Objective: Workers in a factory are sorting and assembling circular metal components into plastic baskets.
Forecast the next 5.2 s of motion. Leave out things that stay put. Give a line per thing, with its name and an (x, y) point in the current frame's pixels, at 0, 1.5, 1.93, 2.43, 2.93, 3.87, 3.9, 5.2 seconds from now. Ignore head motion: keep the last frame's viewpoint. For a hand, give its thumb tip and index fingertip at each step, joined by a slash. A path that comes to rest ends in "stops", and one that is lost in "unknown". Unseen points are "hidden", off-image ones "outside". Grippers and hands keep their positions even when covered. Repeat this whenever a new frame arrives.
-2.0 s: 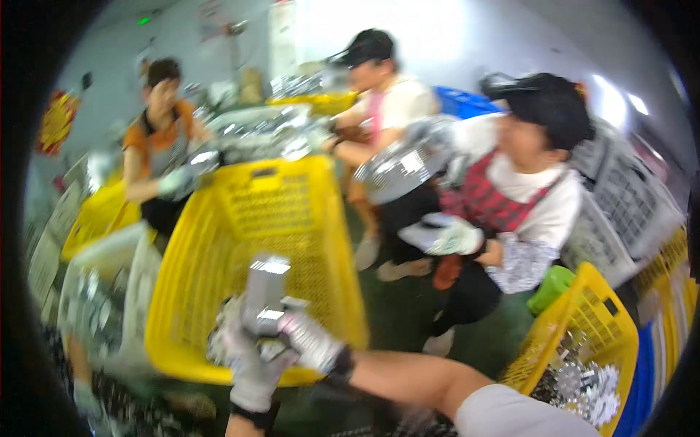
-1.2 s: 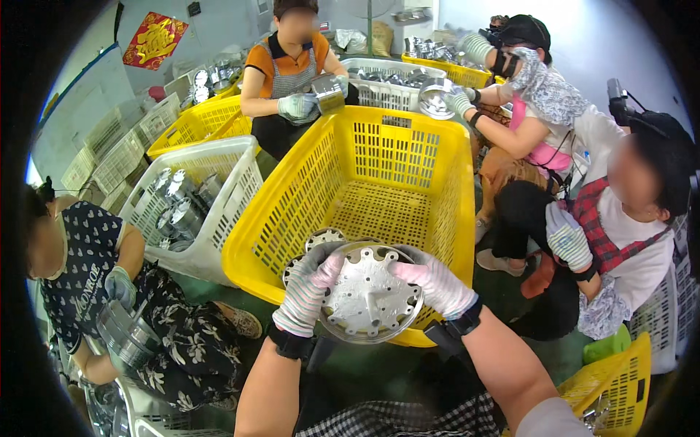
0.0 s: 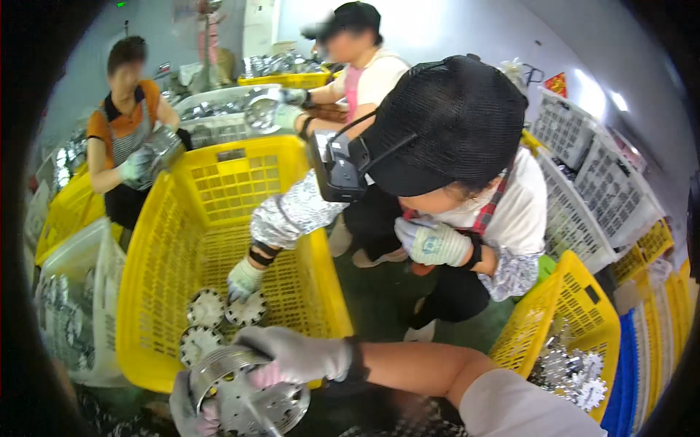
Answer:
round metal ring assembly with toothed disc and shaft: (250, 393) (429, 319) (351, 345) (315, 342) (263, 315) (216, 306) (218, 307) (216, 331)
left hand: (218, 395)/(195, 367) (198, 357)/(205, 348) (314, 384)/(293, 344) (301, 376)/(284, 345) (244, 355)/(229, 327) (223, 369)/(194, 315) (225, 371)/(195, 316) (173, 353)/(180, 321)
right hand: (248, 389)/(237, 353) (528, 307)/(489, 315) (367, 331)/(357, 337) (313, 360)/(309, 352) (286, 358)/(279, 313) (254, 356)/(227, 311) (256, 357)/(229, 314) (253, 328)/(243, 299)

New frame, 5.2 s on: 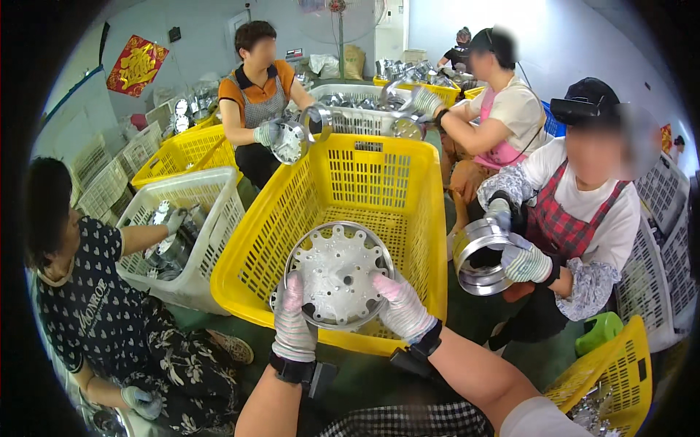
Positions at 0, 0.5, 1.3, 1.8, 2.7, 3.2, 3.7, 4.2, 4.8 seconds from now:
round metal ring assembly with toothed disc and shaft: (339, 275) (334, 284) (324, 281) (321, 281) (363, 304) (365, 310) (359, 300) (353, 302) (352, 279)
left hand: (296, 279)/(303, 260) (297, 278)/(306, 268) (290, 281)/(292, 273) (283, 280)/(297, 268) (316, 289)/(325, 281) (333, 287)/(333, 289) (330, 281)/(336, 280) (317, 282)/(324, 276) (305, 271)/(324, 266)
right hand: (377, 280)/(369, 258) (404, 241)/(409, 237) (405, 177)/(413, 172) (409, 232)/(404, 226) (341, 300)/(337, 296) (322, 342)/(322, 338) (320, 308)/(321, 303) (313, 312)/(310, 302) (349, 264)/(341, 268)

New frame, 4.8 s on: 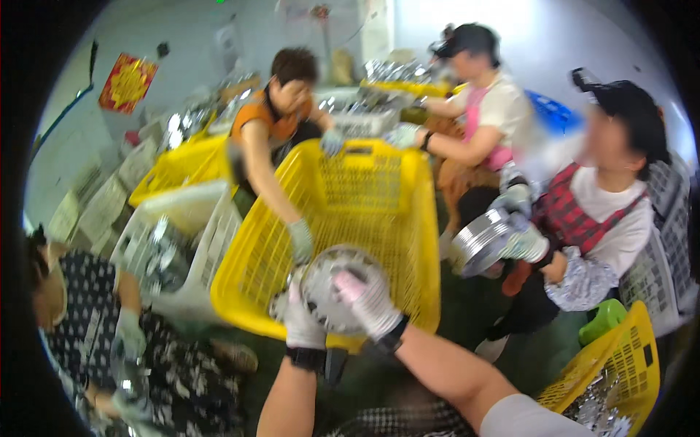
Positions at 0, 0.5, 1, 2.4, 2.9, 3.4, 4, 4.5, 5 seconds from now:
round metal ring assembly with toothed disc and shaft: (343, 288) (354, 309) (341, 298) (333, 281) (371, 305) (481, 307) (485, 301) (463, 309) (360, 292)
left hand: (297, 283)/(316, 276) (307, 283)/(319, 278) (280, 276)/(300, 269) (317, 327)/(313, 287) (319, 309)/(319, 291) (297, 297)/(303, 294) (302, 301)/(308, 297) (322, 298)/(326, 294) (336, 303)/(330, 289)
right hand: (338, 274)/(331, 279) (349, 323)/(349, 324) (380, 298)/(369, 269) (366, 314)/(351, 275) (381, 309)/(381, 296) (497, 305)/(498, 297) (506, 322)/(508, 306) (471, 319)/(479, 308) (360, 309)/(365, 295)

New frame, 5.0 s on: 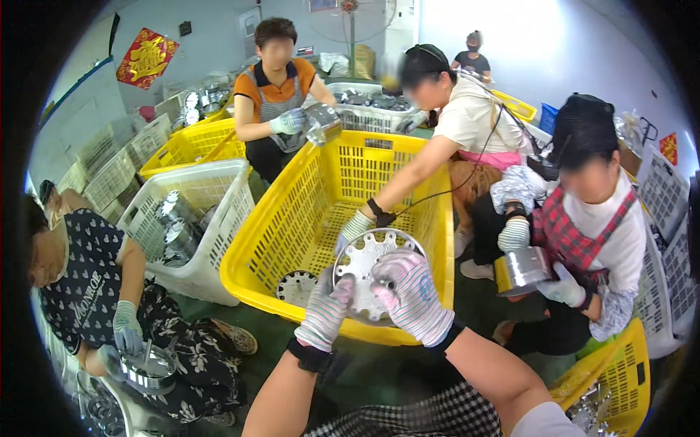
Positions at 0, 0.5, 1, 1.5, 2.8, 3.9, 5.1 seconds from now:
round metal ring assembly with toothed disc and shaft: (378, 275) (368, 292) (392, 323) (384, 318) (380, 303) (387, 303) (373, 294)
left hand: (352, 284)/(346, 271) (343, 276)/(343, 267) (359, 337)/(363, 287) (362, 295)/(355, 289) (363, 283)/(353, 273) (359, 278)/(366, 278) (347, 261)/(357, 277)
right hand: (379, 291)/(385, 276) (392, 282)/(377, 271) (452, 327)/(394, 290) (393, 288)/(387, 277) (401, 263)/(390, 264) (405, 285)/(386, 306) (350, 304)/(362, 320)

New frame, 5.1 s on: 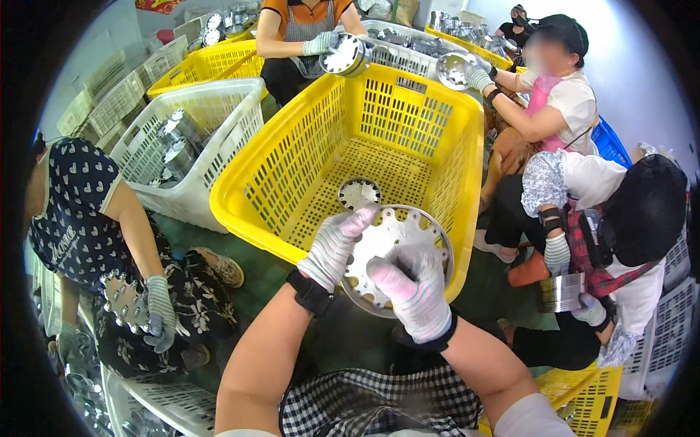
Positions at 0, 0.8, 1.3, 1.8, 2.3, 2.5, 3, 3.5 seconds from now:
round metal ring assembly with toothed disc and shaft: (396, 258) (360, 197) (359, 187) (358, 182) (367, 190) (362, 190) (376, 224) (372, 224)
left hand: (371, 210)/(376, 229) (347, 185)/(337, 188) (332, 179)/(330, 176) (309, 166)/(335, 155) (304, 170)/(340, 158) (304, 170)/(338, 157) (337, 210)/(343, 197) (341, 188)/(350, 191)
right hand: (368, 269)/(378, 289) (360, 246)/(392, 180) (368, 235)/(405, 167) (391, 212)/(375, 191) (383, 248)/(379, 199) (383, 241)/(375, 196) (437, 197)/(409, 197) (420, 198)/(409, 206)

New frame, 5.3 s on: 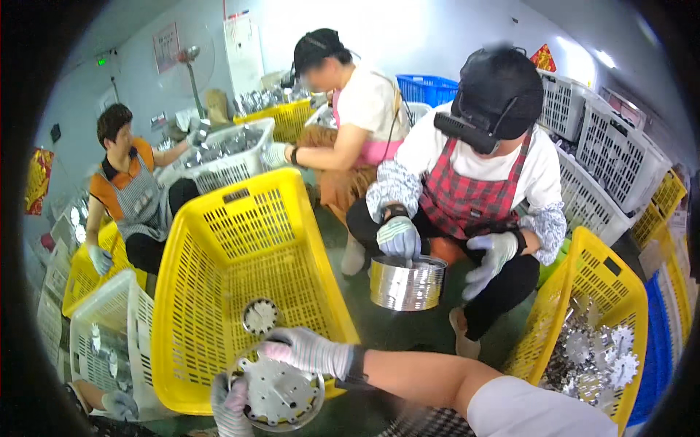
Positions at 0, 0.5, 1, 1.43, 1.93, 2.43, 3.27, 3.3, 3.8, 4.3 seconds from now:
round metal ring assembly with toothed disc and shaft: (278, 388) (277, 386) (278, 383) (278, 384) (281, 380) (277, 381) (258, 387) (264, 387) (287, 386) (283, 389)
left hand: (239, 386)/(233, 369) (239, 386)/(236, 373) (247, 382)/(244, 376) (247, 380)/(245, 375) (249, 379)/(245, 372) (246, 378)/(244, 369) (211, 403)/(219, 391) (214, 407)/(220, 395) (247, 417)/(247, 403) (244, 413)/(246, 401)
right hand: (262, 352)/(264, 352) (261, 353)/(267, 353) (267, 349)/(269, 348) (267, 348)/(271, 345) (271, 344)/(272, 341) (269, 344)/(271, 341) outside/(244, 423) outside/(248, 435) outside/(260, 435) outside

